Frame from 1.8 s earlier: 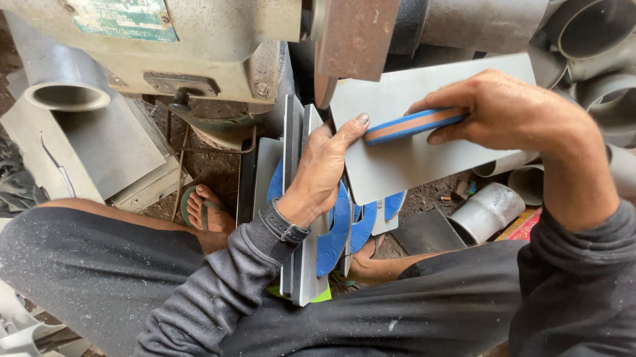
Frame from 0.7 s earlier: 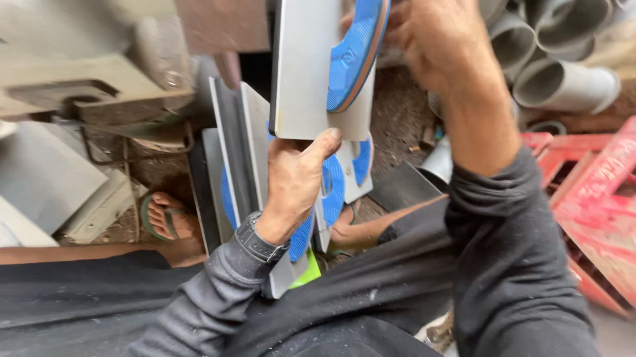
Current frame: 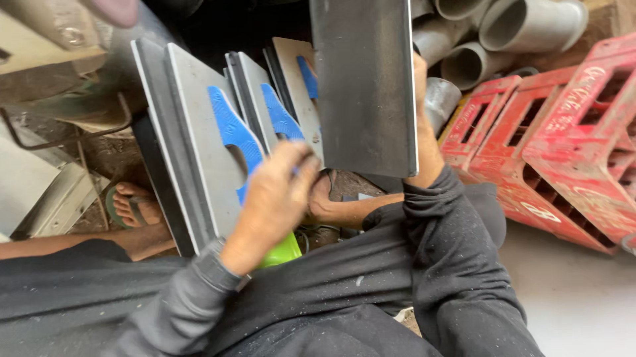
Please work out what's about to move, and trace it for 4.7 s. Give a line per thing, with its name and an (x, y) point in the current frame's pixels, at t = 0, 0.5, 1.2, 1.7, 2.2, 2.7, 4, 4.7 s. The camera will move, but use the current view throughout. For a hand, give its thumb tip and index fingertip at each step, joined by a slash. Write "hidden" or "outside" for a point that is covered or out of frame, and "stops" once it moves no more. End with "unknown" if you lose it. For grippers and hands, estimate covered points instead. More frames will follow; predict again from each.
grey plastering float with blue handle: (366, 79) (343, 92) (325, 84) (323, 107) (302, 111) (280, 116) stops
grey plastering float with blue handle: hidden (384, 203) (384, 203) (384, 203) (384, 203) (429, 239) (226, 124) (209, 119)
left hand: (318, 165)/(313, 157) (319, 78)/(304, 65) (302, 83)/(283, 62) (291, 102)/(262, 58) (434, 167)/(448, 138) (459, 194)/(468, 188) (292, 209)/(296, 177) (288, 211)/(296, 186)
right hand: (392, 37)/(365, 45) (433, 56)/(421, 55) (397, 139)/(402, 137) (524, 144)/(523, 130) (400, 232)/(409, 228) (418, 251)/(424, 241) (261, 104)/(263, 37) (251, 115)/(247, 44)

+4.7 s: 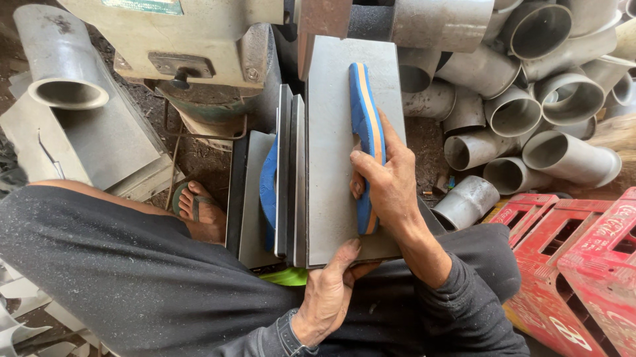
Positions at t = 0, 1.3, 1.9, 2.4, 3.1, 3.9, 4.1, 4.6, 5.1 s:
grey plastering float with blue handle: (358, 151) (358, 116) (351, 82) (353, 54) (360, 31) (363, 22) (366, 18) (363, 36) (353, 99)
left hand: (354, 243)/(359, 225) (354, 196)/(368, 192) (349, 153)/(363, 154) (351, 120)/(364, 122) (349, 84)/(355, 81) (351, 65)/(357, 61) (351, 59)/(359, 58) (355, 91)/(362, 89) (349, 170)/(355, 159)
right hand: (356, 156)/(366, 105) (358, 107)/(353, 74) (350, 64)/(346, 29) (356, 28)/outside outside outside outside (362, 2)/(356, 1) (353, 80)/(347, 56)

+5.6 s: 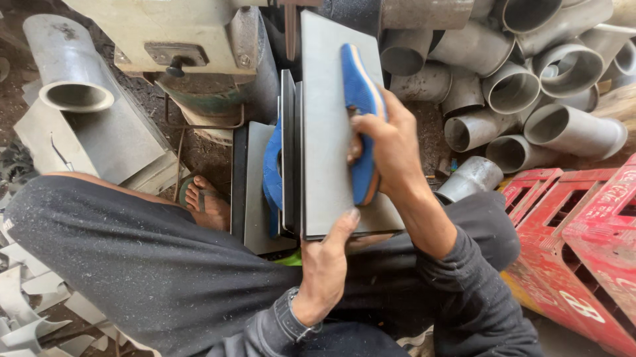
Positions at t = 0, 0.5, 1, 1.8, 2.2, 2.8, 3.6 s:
grey plastering float with blue handle: (350, 129) (371, 147) (367, 155) (376, 128) (353, 135) (348, 129) (347, 84)
left hand: (352, 211)/(348, 194) (385, 207)/(373, 178) (377, 191)/(371, 172) (375, 228)/(362, 193) (346, 221)/(349, 202) (343, 215)/(346, 200) (340, 161)/(345, 150)
right hand: (358, 121)/(361, 80) (411, 116)/(391, 114) (420, 116)/(410, 112) (391, 100)/(397, 78) (350, 121)/(362, 68) (346, 115)/(356, 60) (347, 65)/(346, 15)

